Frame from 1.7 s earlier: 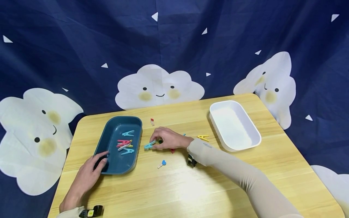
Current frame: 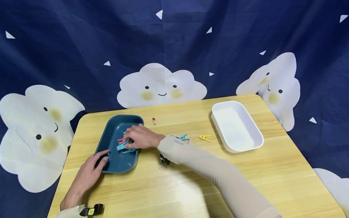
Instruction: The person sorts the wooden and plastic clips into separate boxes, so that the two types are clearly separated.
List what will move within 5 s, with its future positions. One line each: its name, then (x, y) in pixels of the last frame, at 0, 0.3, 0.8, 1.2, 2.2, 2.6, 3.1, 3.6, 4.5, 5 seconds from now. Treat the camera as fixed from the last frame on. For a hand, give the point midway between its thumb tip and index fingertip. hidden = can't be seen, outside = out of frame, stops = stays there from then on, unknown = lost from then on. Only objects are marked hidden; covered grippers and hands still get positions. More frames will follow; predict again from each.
light blue plastic clip: (123, 146) (121, 143) (115, 146) (116, 149) (120, 150) stops
red plastic clip: (174, 149) (174, 149) (174, 149) (174, 149) (174, 149) (174, 149) (173, 147) (170, 147) (164, 147) (142, 149)
right hand: (123, 147) (121, 143) (115, 147) (115, 149) (152, 140) (168, 143) (171, 149) (170, 149) (165, 148) (143, 150)

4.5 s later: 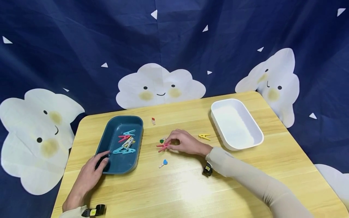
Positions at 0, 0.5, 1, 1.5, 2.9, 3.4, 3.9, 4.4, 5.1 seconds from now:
red plastic clip: (163, 147) (141, 149) (123, 156) (122, 162) (129, 164) stops
yellow plastic clip: (204, 137) (204, 137) (204, 137) (204, 137) (204, 137) (204, 137) (204, 137) (205, 135) (188, 129)
right hand: (164, 148) (142, 150) (125, 155) (123, 162) (144, 154) (185, 142) (198, 135) (202, 136) (185, 131)

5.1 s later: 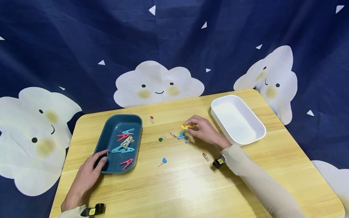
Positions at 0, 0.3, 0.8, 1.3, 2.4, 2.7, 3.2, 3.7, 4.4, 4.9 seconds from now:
yellow plastic clip: (187, 127) (176, 126) (162, 125) (142, 127) (124, 130) (124, 133) (128, 132) stops
right hand: (184, 129) (173, 128) (158, 127) (137, 130) (121, 133) (121, 135) (121, 133) (132, 129) (167, 131) (180, 133)

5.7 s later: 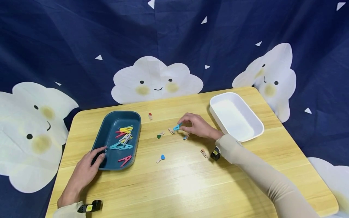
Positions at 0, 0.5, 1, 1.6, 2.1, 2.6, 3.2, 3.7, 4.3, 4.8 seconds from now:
blue plastic clip: (177, 128) (163, 127) (135, 136) (121, 151) (122, 155) (124, 155) stops
left hand: (103, 151) (103, 151) (103, 151) (103, 151) (104, 151) (103, 151) (104, 151) (103, 149) (115, 145) (135, 144)
right hand: (178, 127) (164, 127) (135, 136) (120, 152) (119, 156) (118, 156) (134, 143) (151, 137) (168, 134) (189, 128)

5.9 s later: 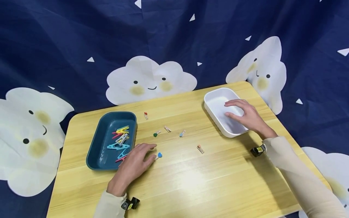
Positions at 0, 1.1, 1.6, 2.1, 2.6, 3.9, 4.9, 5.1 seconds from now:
wooden clip with blue heart: (159, 156) (158, 156) (160, 156) (173, 149) (191, 130) (228, 120) (223, 123) (223, 123)
white plastic box: (230, 112) (230, 112) (228, 113) (224, 114) stops
left hand: (155, 151) (155, 160) (156, 159) (170, 151) (186, 132) (223, 119) (220, 118) (221, 115)
right hand: (225, 110) (237, 112) (236, 113) (233, 115) (236, 121) (236, 124) stops

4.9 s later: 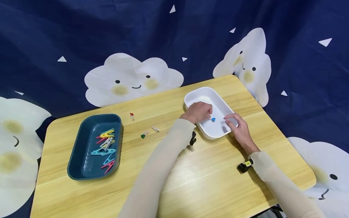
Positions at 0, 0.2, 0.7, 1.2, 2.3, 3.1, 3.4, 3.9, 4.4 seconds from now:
wooden clip with orange decoration: (191, 148) (191, 148) (191, 148) (190, 148) (208, 119) (214, 109) (211, 114) (207, 116) (207, 116)
left hand: (209, 115) (210, 111) (191, 135) (189, 146) (206, 118) (213, 108) (209, 112) (211, 108) (192, 110)

